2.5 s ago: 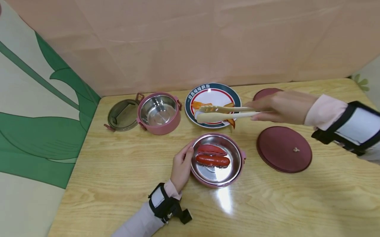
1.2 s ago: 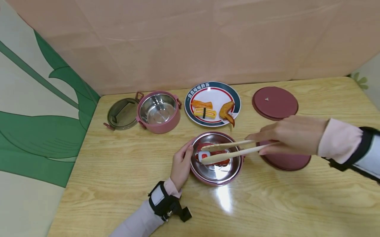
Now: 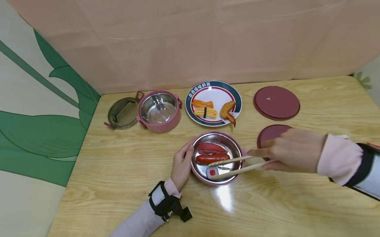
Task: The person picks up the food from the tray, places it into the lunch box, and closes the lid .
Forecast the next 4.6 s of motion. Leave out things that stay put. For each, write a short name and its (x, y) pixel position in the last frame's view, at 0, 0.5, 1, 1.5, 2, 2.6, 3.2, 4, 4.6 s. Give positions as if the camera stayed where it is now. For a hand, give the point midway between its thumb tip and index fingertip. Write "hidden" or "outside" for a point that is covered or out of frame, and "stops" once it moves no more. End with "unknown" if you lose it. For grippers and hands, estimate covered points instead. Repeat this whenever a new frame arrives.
cream plastic tongs: (251, 162) (251, 162) (251, 161) (251, 156) (253, 141) (261, 122) (261, 118) (257, 114) hidden
shallow pink steel lunch box bowl: (217, 159) (217, 159) (217, 159) (216, 158) (203, 157) (181, 152) (174, 149) stops
small sushi roll with red center: (212, 172) (211, 172) (177, 161) stops
left hand: (204, 141) (204, 141) (204, 141) (203, 141) (191, 140) (170, 139) (163, 136) (162, 134) unknown
right hand: (266, 164) (264, 164) (265, 163) (269, 158) (273, 143) (277, 126) (275, 121) (270, 117) unknown

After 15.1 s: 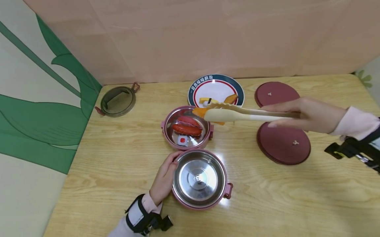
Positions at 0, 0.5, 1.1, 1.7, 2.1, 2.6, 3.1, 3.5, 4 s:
cream plastic tongs: (256, 115) (245, 146) (242, 161) (245, 160) (248, 160) (249, 160) (249, 161) (253, 151) hidden
deep pink steel lunch box bowl: (200, 180) (200, 180) (201, 179) (210, 178) (213, 177) stops
orange salmon slice: (203, 113) (193, 150) (199, 169) (206, 166) (208, 166) stops
left hand: (190, 155) (191, 155) (192, 156) (199, 156) (202, 156) stops
right hand: (279, 120) (266, 149) (258, 163) (258, 163) (262, 163) (260, 163) (262, 164) (271, 154) unknown

